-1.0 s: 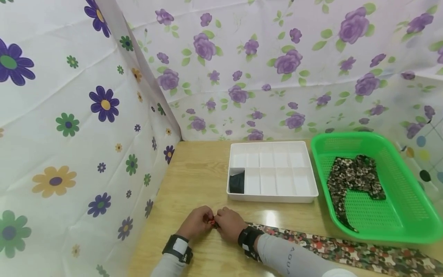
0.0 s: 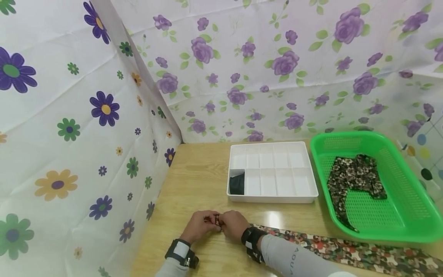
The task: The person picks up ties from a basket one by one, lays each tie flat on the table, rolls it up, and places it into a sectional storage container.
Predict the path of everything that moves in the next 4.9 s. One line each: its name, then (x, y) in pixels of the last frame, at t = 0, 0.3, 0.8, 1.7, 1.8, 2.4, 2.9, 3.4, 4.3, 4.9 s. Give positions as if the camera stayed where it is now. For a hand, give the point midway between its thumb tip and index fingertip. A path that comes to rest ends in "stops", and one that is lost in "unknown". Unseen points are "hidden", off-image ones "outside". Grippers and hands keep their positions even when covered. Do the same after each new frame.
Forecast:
red, green and cream patterned tie: (334, 249) (336, 249) (341, 250) stops
left hand: (215, 224) (218, 223) (223, 223) (224, 223) (224, 223) (228, 228) (232, 227) (235, 226) (237, 225) (239, 226)
right hand: (219, 223) (222, 222) (222, 219) (231, 226) (232, 227) (235, 227) (238, 222) (236, 225) (243, 230) (244, 229)

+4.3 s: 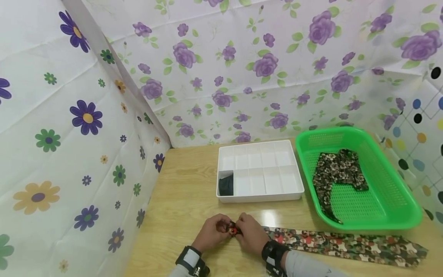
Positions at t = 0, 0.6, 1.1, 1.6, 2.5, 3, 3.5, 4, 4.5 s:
left hand: (228, 226) (229, 227) (233, 230) (234, 229) (237, 227) (234, 228) (236, 231) (238, 231) (241, 231)
right hand: (234, 231) (235, 230) (241, 230) (236, 227) (245, 232) (241, 234) (242, 234) (245, 228) (240, 230)

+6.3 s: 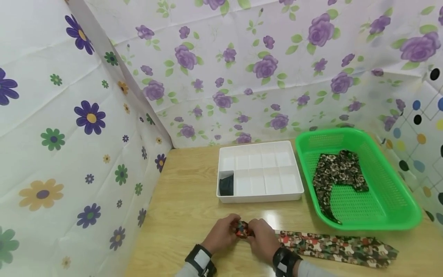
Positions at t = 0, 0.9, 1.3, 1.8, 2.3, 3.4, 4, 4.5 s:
left hand: (236, 225) (243, 231) (247, 232) (245, 232) (244, 233) stops
right hand: (244, 234) (249, 233) (247, 231) (251, 234) (253, 236) (248, 237) (247, 236) (252, 235)

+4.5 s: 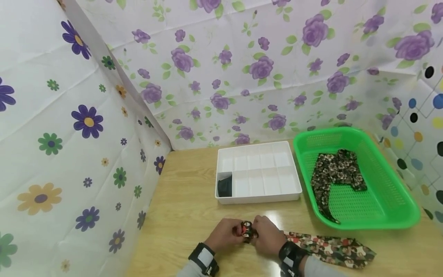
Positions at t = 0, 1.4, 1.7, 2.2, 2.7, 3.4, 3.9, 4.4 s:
left hand: (239, 233) (246, 229) (245, 230) (246, 233) (245, 234) (251, 235) stops

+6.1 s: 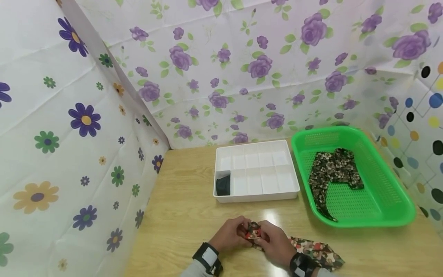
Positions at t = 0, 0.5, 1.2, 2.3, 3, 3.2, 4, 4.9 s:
red, green and cream patterned tie: (306, 248) (303, 246) (306, 241) (303, 241) (254, 228) stops
left hand: (246, 234) (247, 231) (248, 227) stops
right hand: (255, 236) (248, 231) (245, 227) (245, 228) (255, 230) (251, 231) (255, 235) (256, 231)

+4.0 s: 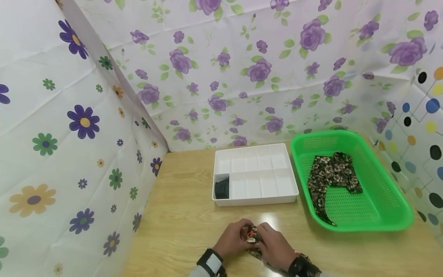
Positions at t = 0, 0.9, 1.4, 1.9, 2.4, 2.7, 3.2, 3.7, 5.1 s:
right hand: (253, 238) (255, 234) (255, 241) (261, 235) (253, 228) (257, 229) (258, 230) (261, 230) (254, 231)

